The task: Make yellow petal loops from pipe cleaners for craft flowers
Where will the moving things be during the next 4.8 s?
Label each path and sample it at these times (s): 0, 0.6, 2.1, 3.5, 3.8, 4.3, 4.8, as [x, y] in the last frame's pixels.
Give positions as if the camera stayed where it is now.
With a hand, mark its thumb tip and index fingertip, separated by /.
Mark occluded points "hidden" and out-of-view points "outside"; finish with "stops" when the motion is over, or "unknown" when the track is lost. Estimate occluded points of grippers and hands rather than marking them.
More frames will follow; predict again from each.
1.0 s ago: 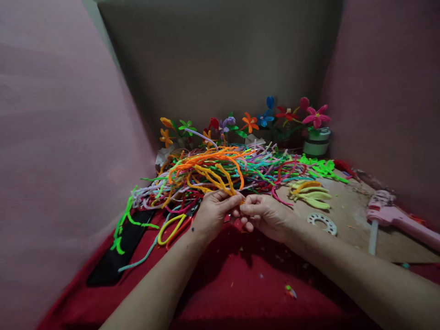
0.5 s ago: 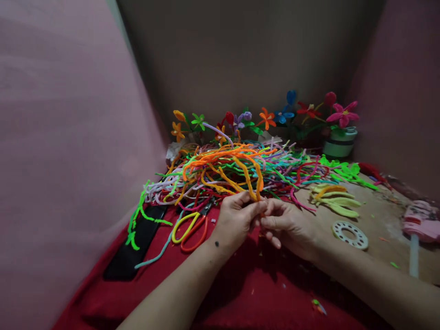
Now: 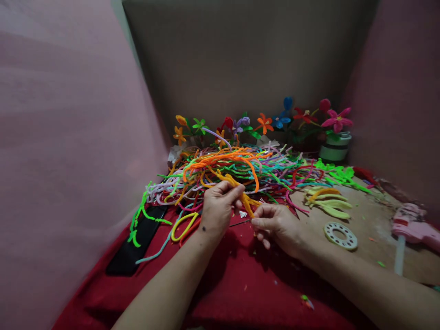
yellow pipe cleaner petal piece: [246, 202] [256, 190] [252, 194] [250, 201] [252, 217] [255, 200] [257, 200]
left hand: [246, 188]/[242, 195] [232, 175]/[231, 177] [260, 199]/[254, 201] [252, 215]/[251, 220] [255, 213]/[247, 221] [261, 209]/[259, 212] [259, 196]/[251, 206]
right hand: [251, 223]/[258, 222] [257, 210]/[262, 212] [255, 211]/[260, 223] [262, 216]/[257, 223] [264, 216]/[257, 221] [260, 211]/[262, 218] [261, 207]/[259, 213]

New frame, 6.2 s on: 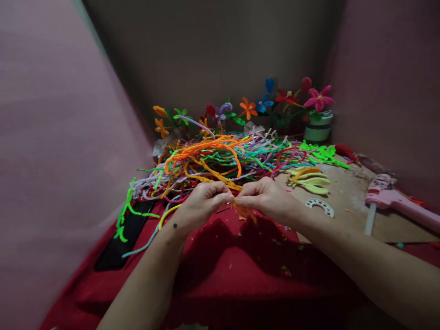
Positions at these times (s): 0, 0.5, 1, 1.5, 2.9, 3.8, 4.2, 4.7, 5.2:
yellow pipe cleaner petal piece: [237, 204] [234, 208] [240, 213] [238, 204] [249, 187] [249, 189] [247, 193] [244, 195] [243, 196]
left hand: [235, 197]/[230, 205] [237, 196]/[233, 200] [238, 191]/[238, 197] [238, 182]/[242, 188] [252, 208]/[248, 215] [242, 200]/[248, 195] [230, 198]/[244, 196] [238, 207]/[245, 207] [238, 212]/[241, 218]
right hand: [235, 202]/[240, 214] [238, 204]/[238, 209] [233, 205]/[242, 208] [234, 200]/[240, 201] [250, 173]/[257, 177] [248, 178]/[253, 179] [244, 187]/[246, 190] [239, 193]/[245, 196] [242, 201]/[245, 203]

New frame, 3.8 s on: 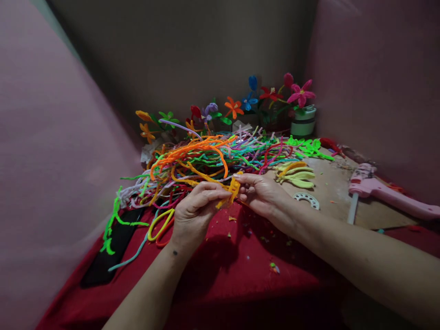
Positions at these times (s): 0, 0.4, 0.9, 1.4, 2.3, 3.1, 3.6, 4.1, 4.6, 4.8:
yellow pipe cleaner petal piece: [234, 190] [232, 194] [229, 197] [229, 197] [232, 209] [229, 194] [230, 196] [228, 195] [229, 191] [228, 191]
left hand: [226, 202]/[232, 197] [214, 201]/[227, 198] [223, 210]/[230, 209] [225, 214]/[229, 219] [226, 213]/[234, 202] [229, 201]/[225, 203] [224, 216]/[224, 218] [229, 202]/[231, 201] [228, 193]/[224, 204] [228, 194]/[227, 204]
right hand: [234, 178]/[239, 179] [228, 188]/[232, 191] [224, 194]/[231, 198] [229, 202]/[232, 204] [226, 205]/[229, 202] [228, 189]/[228, 188] [229, 187]/[232, 187] [225, 188]/[231, 190] [227, 184]/[233, 190] [228, 183]/[231, 188]

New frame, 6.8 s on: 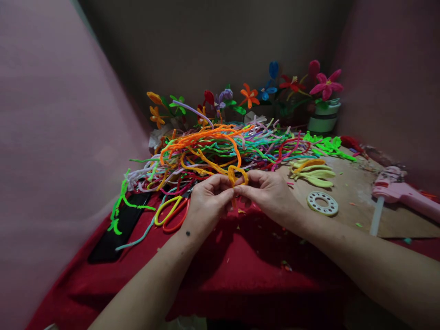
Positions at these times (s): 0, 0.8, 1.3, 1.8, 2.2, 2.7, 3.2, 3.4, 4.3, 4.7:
yellow pipe cleaner petal piece: [236, 177] [237, 179] [242, 188] [242, 186] [242, 187] [233, 191] [234, 194] [234, 186] [236, 184] [239, 180]
left hand: [239, 189]/[236, 188] [242, 190]/[239, 191] [237, 192]/[233, 197] [244, 192]/[244, 193] [243, 195]/[239, 205] [232, 183]/[234, 181] [230, 184]/[231, 187] [236, 187]/[232, 194] [230, 178]/[229, 186] [239, 191]/[238, 194]
right hand: [234, 189]/[238, 193] [238, 179]/[237, 176] [240, 176]/[242, 183] [240, 180]/[242, 184] [241, 176]/[242, 183] [229, 190]/[233, 200] [233, 198]/[239, 206] [235, 195]/[241, 202] [236, 189]/[240, 195] [238, 185]/[239, 188]

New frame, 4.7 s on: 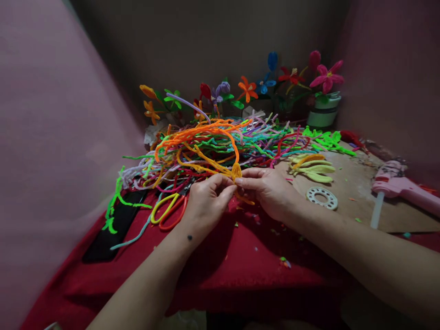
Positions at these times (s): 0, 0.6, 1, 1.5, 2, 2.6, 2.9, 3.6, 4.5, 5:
yellow pipe cleaner petal piece: [236, 176] [234, 181] [233, 180] [235, 178] [235, 176] [236, 180] [235, 184] [237, 185] [240, 181] [238, 185]
left hand: [237, 187]/[236, 191] [231, 191]/[235, 196] [231, 194]/[237, 194] [238, 188]/[239, 195] [236, 186]/[237, 193] [232, 190]/[231, 193] [235, 187]/[230, 188] [239, 190]/[235, 194] [244, 190]/[241, 195] [237, 197]/[233, 199]
right hand: [236, 182]/[237, 185] [239, 186]/[240, 199] [239, 185]/[232, 189] [235, 182]/[235, 186] [234, 181]/[234, 186] [238, 187]/[236, 191] [231, 190]/[236, 181] [232, 191]/[237, 186] [237, 188]/[240, 181] [236, 192]/[237, 184]

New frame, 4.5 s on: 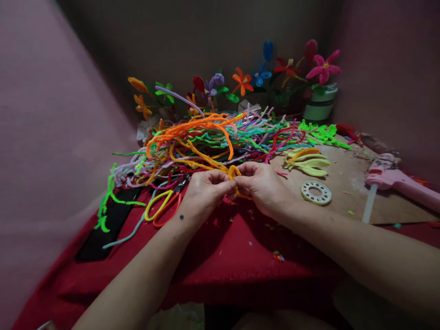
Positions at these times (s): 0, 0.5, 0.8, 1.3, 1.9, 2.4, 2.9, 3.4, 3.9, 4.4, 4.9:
yellow pipe cleaner petal piece: [234, 176] [232, 180] [230, 177] [228, 180] [226, 186] [225, 187] [228, 187] [228, 181] [229, 177] [232, 173] [234, 174]
left hand: [237, 185]/[235, 191] [231, 192]/[227, 195] [232, 186]/[225, 186] [231, 183]/[230, 180] [231, 187]/[229, 186] [228, 183]/[227, 184] [230, 176]/[228, 183] [231, 178]/[227, 183] [228, 175]/[228, 178] [227, 182]/[222, 191] [223, 188]/[225, 193]
right hand: [230, 183]/[234, 176] [229, 188]/[230, 180] [223, 187]/[230, 177] [227, 192]/[236, 175] [227, 193]/[232, 178] [223, 194]/[229, 195] [226, 191]/[227, 197] [230, 189]/[227, 195] [223, 188]/[227, 197] [227, 179]/[233, 185] [224, 182]/[232, 187]

